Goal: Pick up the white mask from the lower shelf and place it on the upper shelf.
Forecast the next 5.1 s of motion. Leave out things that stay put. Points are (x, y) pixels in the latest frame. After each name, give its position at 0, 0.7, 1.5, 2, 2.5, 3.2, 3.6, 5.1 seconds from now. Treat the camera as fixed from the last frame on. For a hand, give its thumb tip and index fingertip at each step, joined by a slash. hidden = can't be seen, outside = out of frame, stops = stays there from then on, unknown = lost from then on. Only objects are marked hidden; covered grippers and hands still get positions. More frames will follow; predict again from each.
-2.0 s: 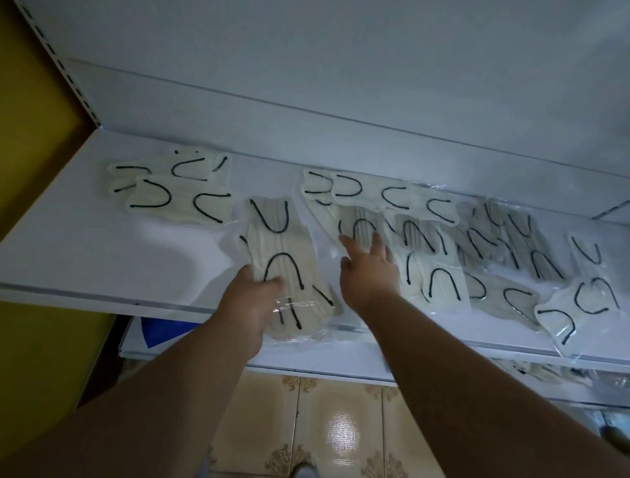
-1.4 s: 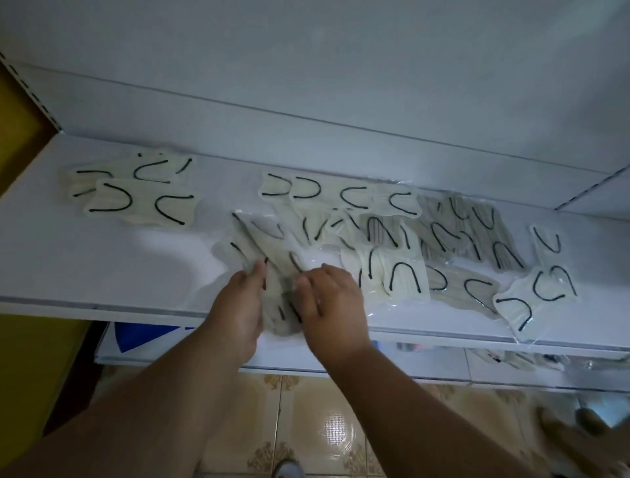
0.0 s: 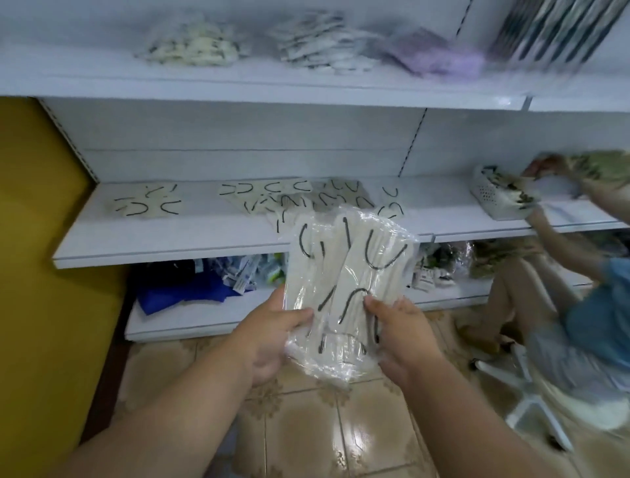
bunch of wrapped off-white masks: (345, 291) (222, 106) hidden outside outside outside hidden hidden
left hand: (325, 304)/(313, 281) (183, 168)/(175, 124) unknown
right hand: (364, 299)/(364, 296) (273, 140)/(267, 141) outside outside outside outside (165, 141)/(172, 131) (351, 220)/(343, 220)

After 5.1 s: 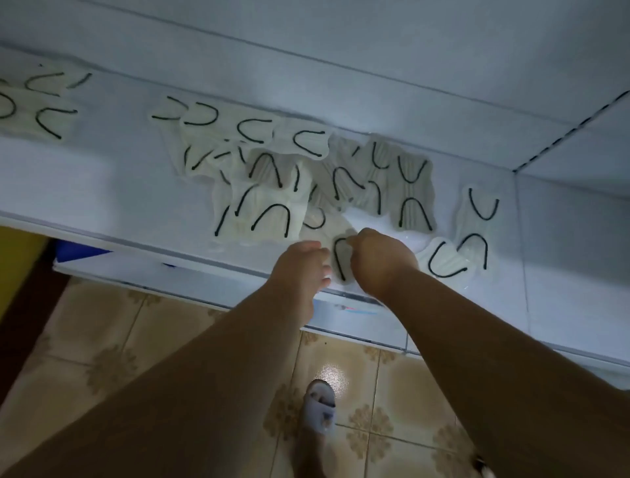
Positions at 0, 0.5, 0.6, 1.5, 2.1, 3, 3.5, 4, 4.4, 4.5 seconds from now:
bunch of wrapped greyish-white masks: (331, 239) (332, 239) (339, 237) (217, 217) (229, 218) (276, 210) (267, 218) (283, 213) (293, 221) (294, 221)
left hand: (314, 261)/(327, 255) (333, 253)/(327, 254) (338, 242)/(331, 257) (210, 234)/(220, 223) (223, 202)/(238, 213) (282, 193)/(290, 218) (261, 239)/(240, 219) (271, 217)/(268, 219) (298, 234)/(290, 231) (299, 235)/(291, 233)
right hand: (366, 258)/(353, 247) (363, 243)/(359, 241) (368, 239)/(368, 241) (271, 212)/(258, 173) (264, 198)/(262, 217) (323, 215)/(322, 205) (337, 238)/(320, 198) (337, 222)/(324, 208) (349, 227)/(357, 206) (356, 234)/(362, 216)

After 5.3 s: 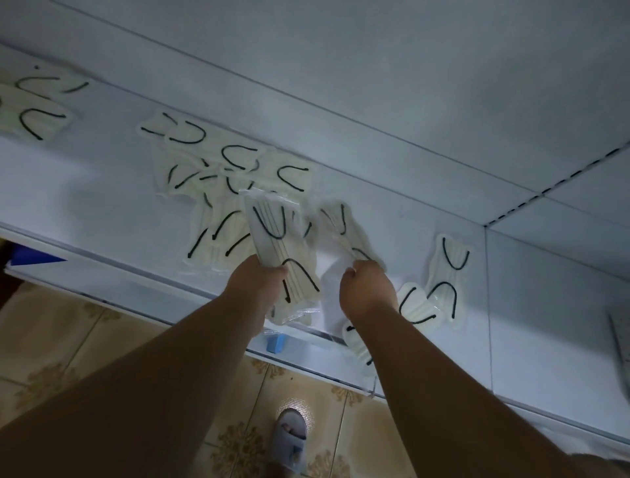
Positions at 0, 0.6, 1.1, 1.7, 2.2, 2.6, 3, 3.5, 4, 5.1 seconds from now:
bunch of wrapped greyish-white masks: (283, 256) (266, 302) (173, 413) hidden hidden hidden hidden hidden hidden hidden
left hand: (287, 264)/(278, 265) (253, 301)/(255, 300) (101, 437)/(111, 412) unknown
right hand: (356, 271)/(352, 271) (269, 312)/(277, 321) (174, 474)/(185, 443) unknown

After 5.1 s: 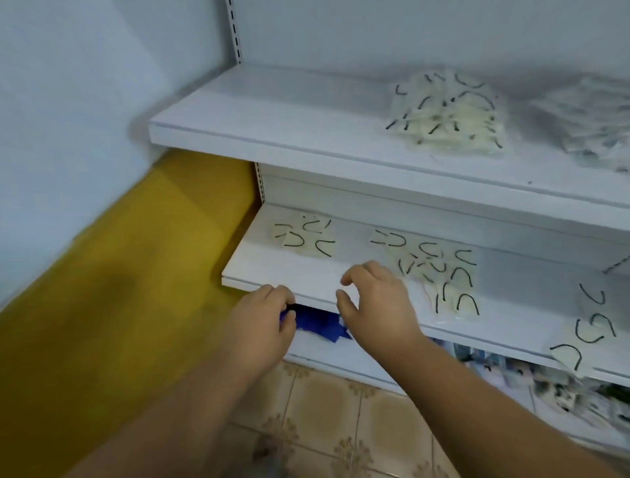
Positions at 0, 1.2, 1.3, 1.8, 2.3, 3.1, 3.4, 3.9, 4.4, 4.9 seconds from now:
bunch of wrapped white masks: (307, 239) (283, 261) (284, 272) (281, 272) (286, 276) (286, 270) (323, 285) (390, 309) (403, 298) (396, 308)
left hand: (291, 306)/(294, 295) (289, 262)/(294, 264) (285, 259)/(286, 264) (280, 249)/(278, 267) (278, 266)/(276, 272) (285, 261)/(291, 265) (322, 282)/(322, 283) (387, 305)/(385, 308) (400, 285)/(403, 292) (399, 305)/(393, 305)
right hand: (342, 295)/(345, 287) (299, 271)/(298, 272) (298, 264)/(296, 264) (303, 249)/(304, 254) (316, 247)/(320, 249) (302, 270)/(302, 268) (357, 287)/(351, 279) (429, 303)/(429, 292) (428, 297)/(422, 281) (417, 300)/(432, 299)

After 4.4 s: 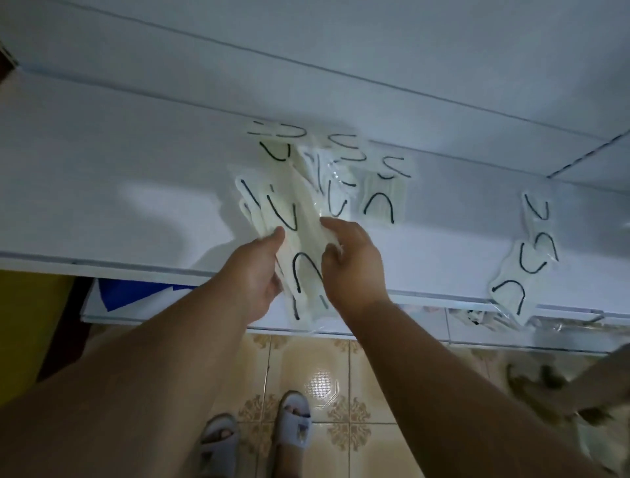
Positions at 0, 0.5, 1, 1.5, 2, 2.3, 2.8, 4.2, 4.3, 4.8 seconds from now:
bunch of wrapped white masks: (293, 246) (281, 266) (297, 325) outside hidden hidden hidden hidden hidden hidden
left hand: (285, 226)/(293, 237) (282, 266)/(277, 261) (298, 331)/(290, 313) outside unknown
right hand: (333, 245)/(323, 217) (314, 252)/(341, 243) (311, 304)/(337, 292) outside/(425, 445) unknown

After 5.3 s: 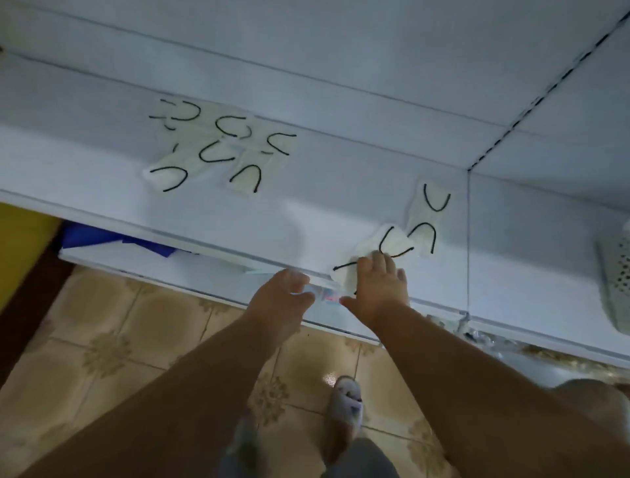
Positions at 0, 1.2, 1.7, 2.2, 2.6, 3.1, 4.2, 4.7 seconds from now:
bunch of wrapped white masks: (372, 256) (247, 244) (164, 210) (150, 203) (119, 207) (111, 205) (128, 190) (120, 184)
left hand: (308, 291)/(311, 286) (258, 243)/(267, 261) (164, 219)/(160, 216) (156, 206)/(158, 206) (113, 205)/(112, 208) (109, 205)/(115, 204) (113, 186)/(116, 193) (101, 186)/(104, 185)
right hand: (342, 293)/(362, 258) (275, 284)/(264, 267) (231, 197)/(240, 176) (169, 203)/(169, 202) (183, 185)/(189, 184) (184, 198)/(187, 195) (131, 157)/(126, 152) (185, 144)/(183, 129)

